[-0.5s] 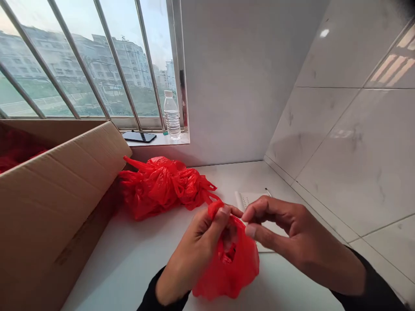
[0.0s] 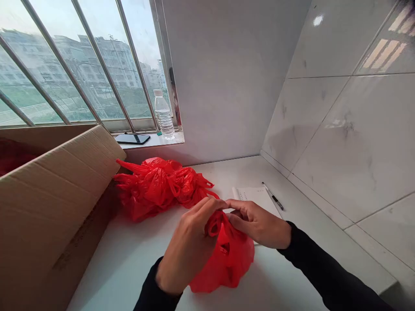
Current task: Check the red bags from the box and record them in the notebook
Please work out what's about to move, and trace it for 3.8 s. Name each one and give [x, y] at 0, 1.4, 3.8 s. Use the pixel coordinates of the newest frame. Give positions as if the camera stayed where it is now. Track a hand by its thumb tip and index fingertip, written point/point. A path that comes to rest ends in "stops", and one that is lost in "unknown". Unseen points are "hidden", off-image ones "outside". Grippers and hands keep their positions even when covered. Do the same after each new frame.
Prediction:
red plastic bag: [224, 255] [215, 244] outside
right hand: [225, 216]/[214, 216] [258, 242]/[256, 242] [204, 183]/[203, 180]

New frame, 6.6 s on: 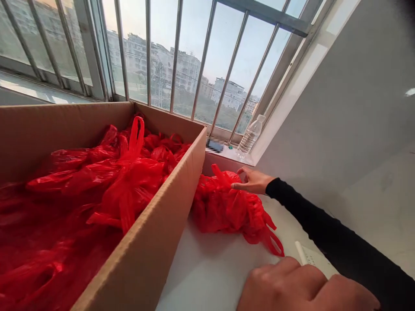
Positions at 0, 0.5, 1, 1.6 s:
red plastic bag: [226, 187] [302, 222] outside outside
right hand: [233, 188]/[235, 177] [288, 208]/[273, 193] outside outside

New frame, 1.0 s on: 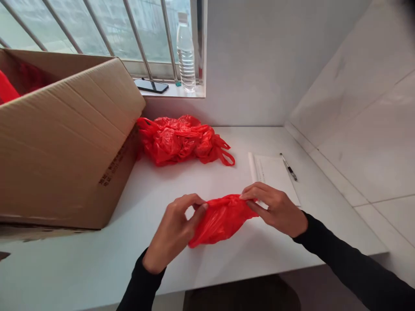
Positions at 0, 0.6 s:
red plastic bag: [220, 219] [252, 228]
left hand: [204, 205]/[205, 215] [212, 217]/[211, 220]
right hand: [251, 200]/[243, 202] [267, 209]/[264, 210]

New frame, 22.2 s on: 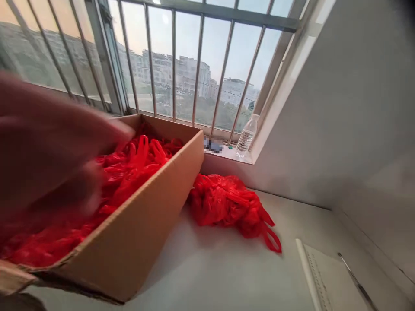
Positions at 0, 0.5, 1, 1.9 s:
red plastic bag: [211, 200] [211, 197] [226, 222] outside

